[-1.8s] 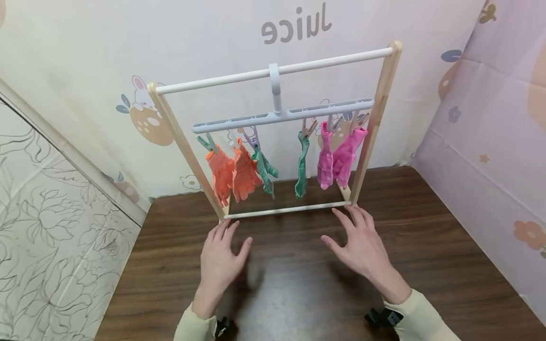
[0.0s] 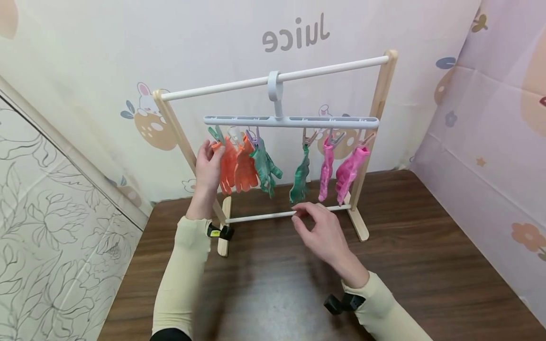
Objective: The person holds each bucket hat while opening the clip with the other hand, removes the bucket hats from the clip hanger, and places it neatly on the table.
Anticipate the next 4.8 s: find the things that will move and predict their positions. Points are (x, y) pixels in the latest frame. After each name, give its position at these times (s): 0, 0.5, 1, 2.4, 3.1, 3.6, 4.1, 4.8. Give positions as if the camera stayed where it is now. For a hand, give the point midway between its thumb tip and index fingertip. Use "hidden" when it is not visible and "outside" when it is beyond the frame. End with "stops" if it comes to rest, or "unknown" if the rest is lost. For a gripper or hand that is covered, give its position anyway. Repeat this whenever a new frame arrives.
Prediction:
orange glove: (227, 166) (233, 172) (231, 184) (247, 224) (252, 229) (248, 224) (247, 222) (240, 217)
left hand: (223, 142) (234, 155) (227, 166) (240, 192) (240, 196) (236, 204) (237, 203) (232, 206)
right hand: (301, 215) (292, 198) (277, 189) (229, 182) (225, 179) (228, 180) (230, 176) (230, 170)

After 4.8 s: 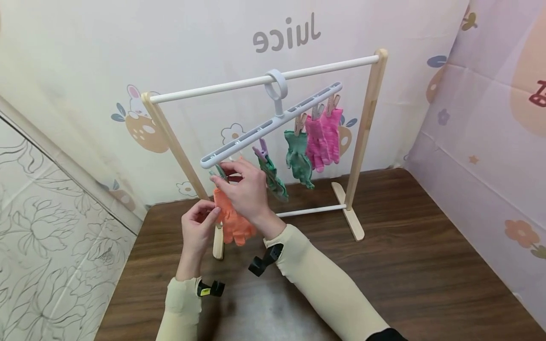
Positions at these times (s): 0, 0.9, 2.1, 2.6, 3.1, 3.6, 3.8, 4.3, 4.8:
orange glove: (233, 220) (214, 245) (212, 278) (207, 285) stops
left hand: (226, 208) (210, 237) (207, 263) (202, 268) (197, 273) (190, 267) (188, 262) (187, 251) (196, 239)

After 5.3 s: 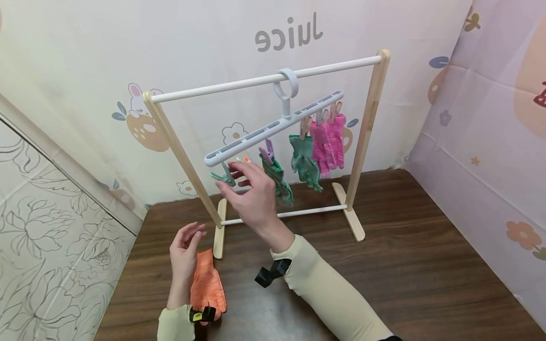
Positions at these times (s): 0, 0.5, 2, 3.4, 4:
left hand: (205, 228) (212, 221) (243, 206) (265, 205) (258, 197)
right hand: (229, 174) (235, 175) (251, 158) stops

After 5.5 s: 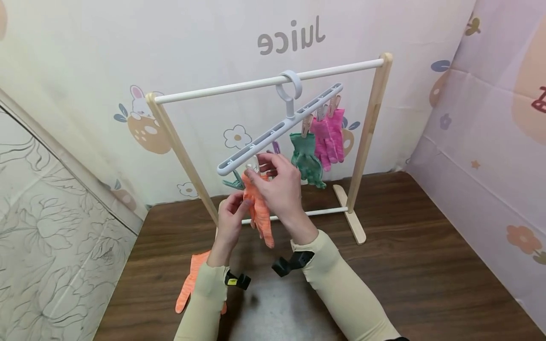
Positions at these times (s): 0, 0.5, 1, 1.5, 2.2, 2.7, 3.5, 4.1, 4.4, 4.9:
orange glove: (259, 210) (260, 210) (262, 213) (262, 211) (258, 218) (253, 230) (251, 258) (246, 274) (244, 276) (240, 278)
left hand: (259, 197) (257, 201) (258, 206) (255, 207) (251, 217) (247, 230) (249, 253) (244, 262) (241, 263) (235, 266)

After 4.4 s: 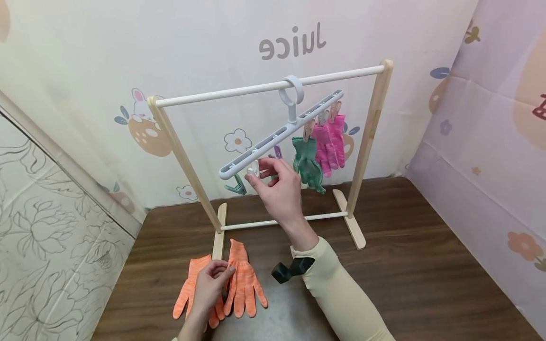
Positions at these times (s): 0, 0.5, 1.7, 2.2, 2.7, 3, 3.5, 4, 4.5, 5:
left hand: (240, 267) (234, 270) (225, 266) (223, 258) (222, 249) (231, 239) (245, 217) (253, 204) (256, 204) (258, 203)
right hand: (260, 169) (261, 168) (265, 170) (273, 170) (287, 168) (288, 165) (280, 160) (273, 151) (269, 150) (276, 155)

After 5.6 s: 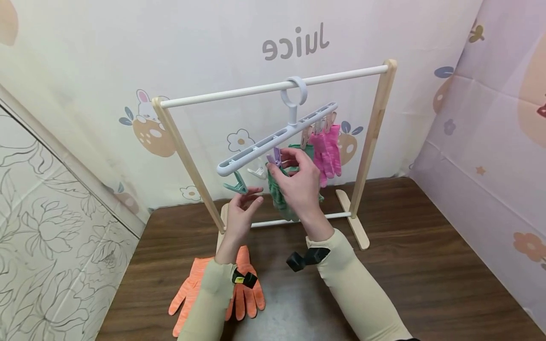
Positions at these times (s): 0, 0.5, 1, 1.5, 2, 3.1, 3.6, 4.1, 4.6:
green glove: (281, 195) (281, 197) (280, 200) (280, 198) (283, 201) (279, 218) (282, 235) (280, 257) (275, 277)
left hand: (268, 193) (277, 188) (277, 192) (280, 194) (280, 194) (282, 211) (284, 227) (282, 246) (280, 260)

